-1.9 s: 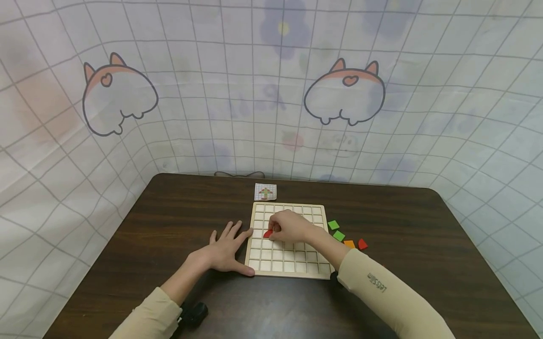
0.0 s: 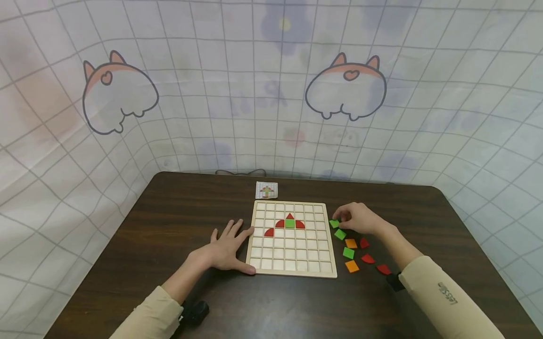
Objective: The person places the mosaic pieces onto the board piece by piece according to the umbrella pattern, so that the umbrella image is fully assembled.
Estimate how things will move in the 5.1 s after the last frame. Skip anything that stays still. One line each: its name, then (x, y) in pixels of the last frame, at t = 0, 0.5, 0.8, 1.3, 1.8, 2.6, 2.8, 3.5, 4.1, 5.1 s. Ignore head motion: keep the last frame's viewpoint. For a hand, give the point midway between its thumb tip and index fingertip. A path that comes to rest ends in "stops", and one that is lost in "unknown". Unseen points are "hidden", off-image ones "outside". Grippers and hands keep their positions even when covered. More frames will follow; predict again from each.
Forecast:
green square tile: (334, 223) (335, 223) (337, 221) (331, 217) (319, 221) (295, 227) (291, 228) (279, 231) stops
right hand: (333, 220) (332, 221) (333, 219) (329, 217) (316, 220) (294, 225) (290, 227) (278, 229) (278, 229) (316, 223)

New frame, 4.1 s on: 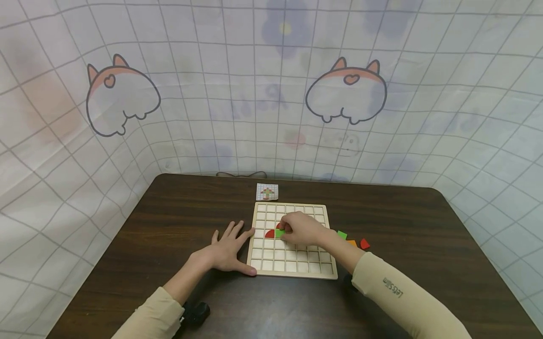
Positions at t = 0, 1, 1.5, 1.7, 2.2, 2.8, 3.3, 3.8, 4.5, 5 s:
orange square tile: (352, 243) (352, 243) (352, 243) (352, 243) (352, 243) (351, 245) (350, 246) (350, 242) (339, 235) (324, 231)
right hand: (279, 231) (317, 225) (336, 230) (342, 233) (345, 240) (346, 245) (347, 244) (346, 241) (336, 234) (321, 231)

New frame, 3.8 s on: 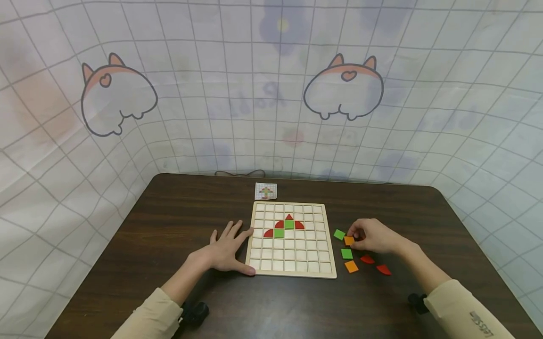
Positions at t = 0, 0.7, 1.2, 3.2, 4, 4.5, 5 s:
orange square tile: (350, 240) (338, 233) (323, 229) (290, 234) stops
right hand: (345, 239) (335, 232) (320, 229) (288, 232) (301, 231) (322, 235) (337, 246)

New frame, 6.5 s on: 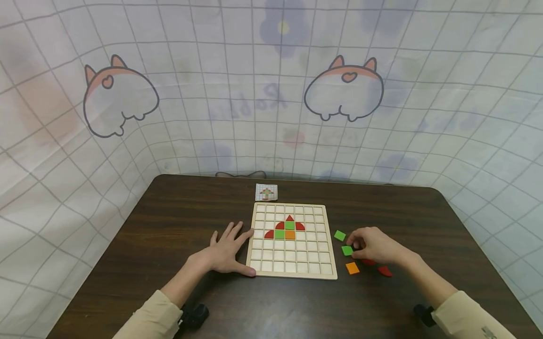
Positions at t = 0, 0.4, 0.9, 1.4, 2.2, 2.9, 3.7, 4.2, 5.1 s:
green square tile: (347, 250) (343, 246) (328, 241) (321, 237) (307, 234) (301, 235) stops
right hand: (345, 248) (341, 244) (328, 240) (320, 236) (308, 232) (302, 234) (319, 230) (347, 229) (359, 241)

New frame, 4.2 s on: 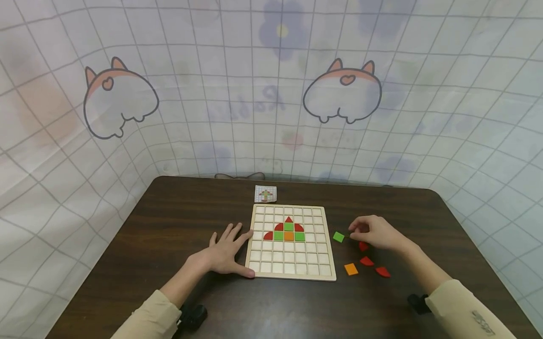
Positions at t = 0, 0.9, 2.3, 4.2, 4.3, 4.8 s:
red quarter-circle tile: (363, 247) (362, 244) (356, 239) (315, 234) (313, 235) (311, 236)
right hand: (346, 230) (357, 242) (349, 237) (310, 234) stops

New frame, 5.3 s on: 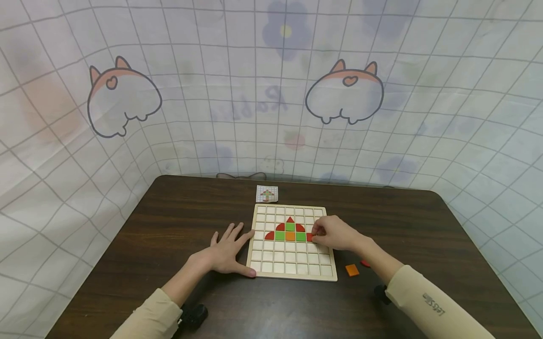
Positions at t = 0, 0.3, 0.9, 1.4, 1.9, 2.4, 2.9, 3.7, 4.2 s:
green square tile: (340, 237) (340, 237) (340, 237) (340, 237) (340, 237) (340, 236) (340, 236) (323, 233) (312, 236)
right hand: (311, 235) (313, 234) (339, 233) (346, 237) (341, 237) (338, 237) (338, 236) (322, 232) (314, 234)

